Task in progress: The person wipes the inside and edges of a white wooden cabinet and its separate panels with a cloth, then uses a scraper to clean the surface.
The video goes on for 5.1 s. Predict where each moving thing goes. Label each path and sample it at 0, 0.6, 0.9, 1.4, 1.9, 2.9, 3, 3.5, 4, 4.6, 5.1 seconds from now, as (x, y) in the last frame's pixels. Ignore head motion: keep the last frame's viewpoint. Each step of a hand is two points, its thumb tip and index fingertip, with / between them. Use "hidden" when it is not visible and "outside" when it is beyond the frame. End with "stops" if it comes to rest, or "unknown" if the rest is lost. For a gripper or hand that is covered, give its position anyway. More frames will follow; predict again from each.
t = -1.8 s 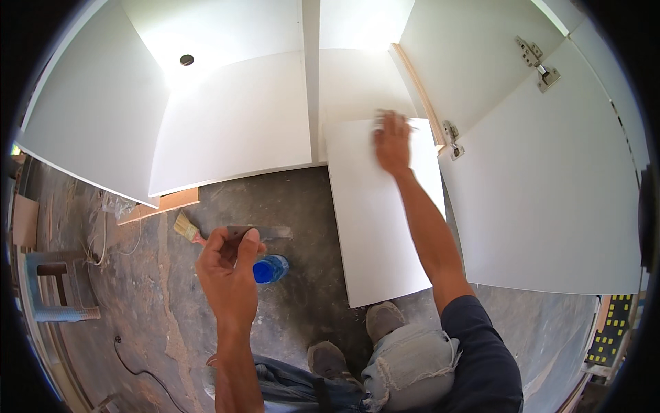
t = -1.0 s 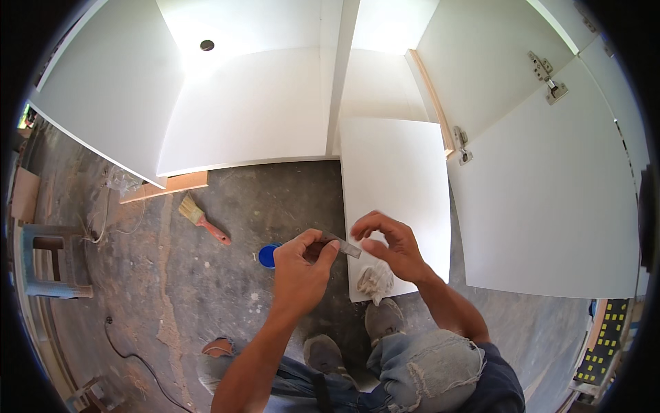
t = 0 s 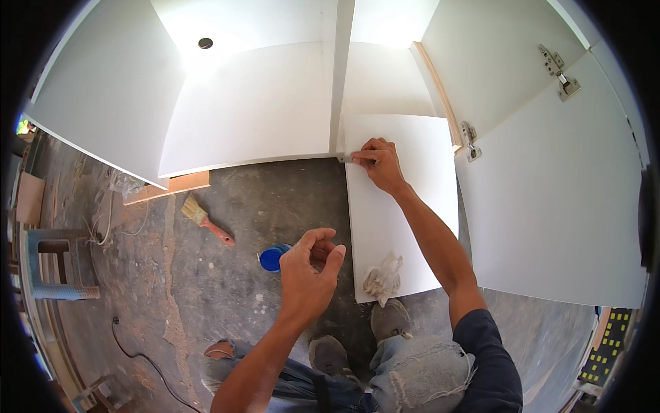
white wooden panel: (402, 206) (402, 206) (402, 206) (402, 206) (402, 206) (402, 206) (402, 206) (402, 206) (402, 206) (402, 206) (409, 194)
crumpled whitish cloth: (383, 280) (383, 280) (383, 280) (383, 280) (383, 280) (383, 280) (383, 280) (374, 229) (434, 127) (431, 190) (413, 110)
flat metal scraper blade: (354, 158) (351, 158) (347, 162) (346, 163) (347, 159) (339, 261) (342, 267) (322, 262) (320, 253) (319, 251) (367, 268)
right hand: (355, 164)/(351, 161) (353, 161)/(348, 160) (355, 159)/(348, 158) (356, 162)/(348, 161) (354, 161)/(347, 160) (346, 264)/(342, 261) (349, 273)/(342, 267) (355, 245)/(370, 214) (417, 134)/(437, 121) (412, 204)/(434, 184) (395, 121)/(410, 114)

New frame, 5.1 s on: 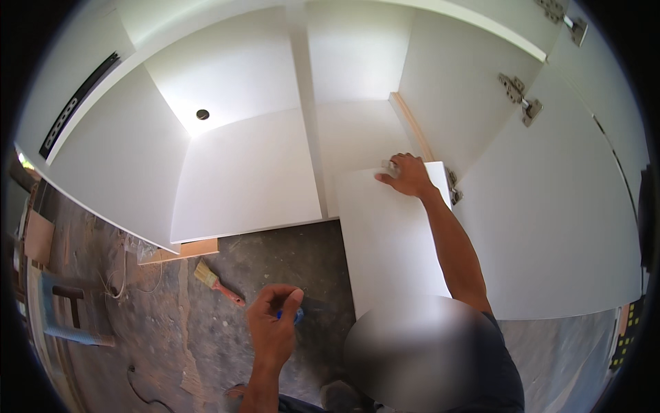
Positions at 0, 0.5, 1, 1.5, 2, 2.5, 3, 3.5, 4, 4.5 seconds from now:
white wooden panel: (397, 248) (427, 310) (438, 317) (445, 322) (379, 238) (365, 193) (369, 191) (365, 185) stops
crumpled whitish cloth: (395, 166) (515, 214) (485, 234) (480, 245) (373, 118) (343, 94) (407, 230) (375, 325) (403, 298) (347, 286)
flat metal scraper blade: (365, 313) (418, 313) (409, 332) (406, 341) (334, 280) (299, 264) (304, 280) (360, 323) (376, 299) (376, 299)
left hand: (298, 293)/(296, 294) (410, 316)/(404, 313) (399, 344)/(394, 339) (400, 357)/(394, 351) (286, 287)/(286, 287) (245, 269)/(253, 268) (276, 276)/(277, 277) (346, 322)/(339, 325) (297, 320)/(270, 302) (309, 313)/(290, 285)
right hand: (380, 179)/(394, 169) (504, 225)/(505, 208) (483, 254)/(479, 219) (495, 240)/(487, 245) (363, 107)/(393, 131) (341, 83)/(356, 95) (425, 192)/(398, 199) (363, 336)/(364, 329) (393, 302)/(397, 297) (352, 283)/(343, 264)

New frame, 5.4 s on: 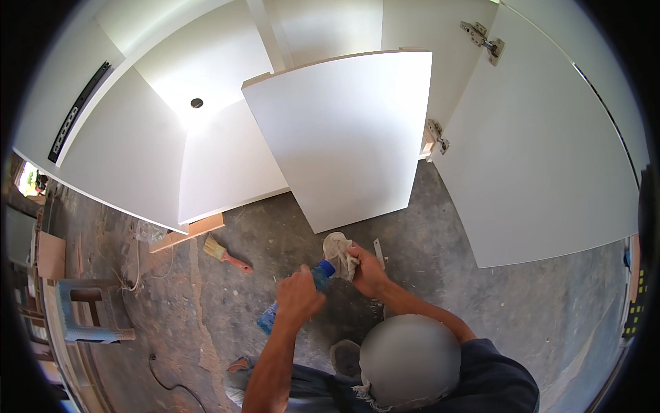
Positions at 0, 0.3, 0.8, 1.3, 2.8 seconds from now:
white wooden panel: (345, 139) (345, 139) (345, 139) (345, 139) (326, 159)
crumpled whitish cloth: (339, 254) (340, 253) (333, 257) (328, 259) (416, 156)
plastic bottle with blue cap: (296, 296) (299, 303) (303, 306) (319, 284) (297, 301)
left hand: (314, 293)/(305, 279) (317, 299)/(308, 286) (318, 300)/(311, 291) (322, 294)/(312, 277) (233, 141)/(223, 137)
right hand: (347, 247)/(333, 240) (348, 246)/(334, 240) (339, 254)/(327, 249) (333, 255)/(323, 253) (404, 166)/(412, 145)

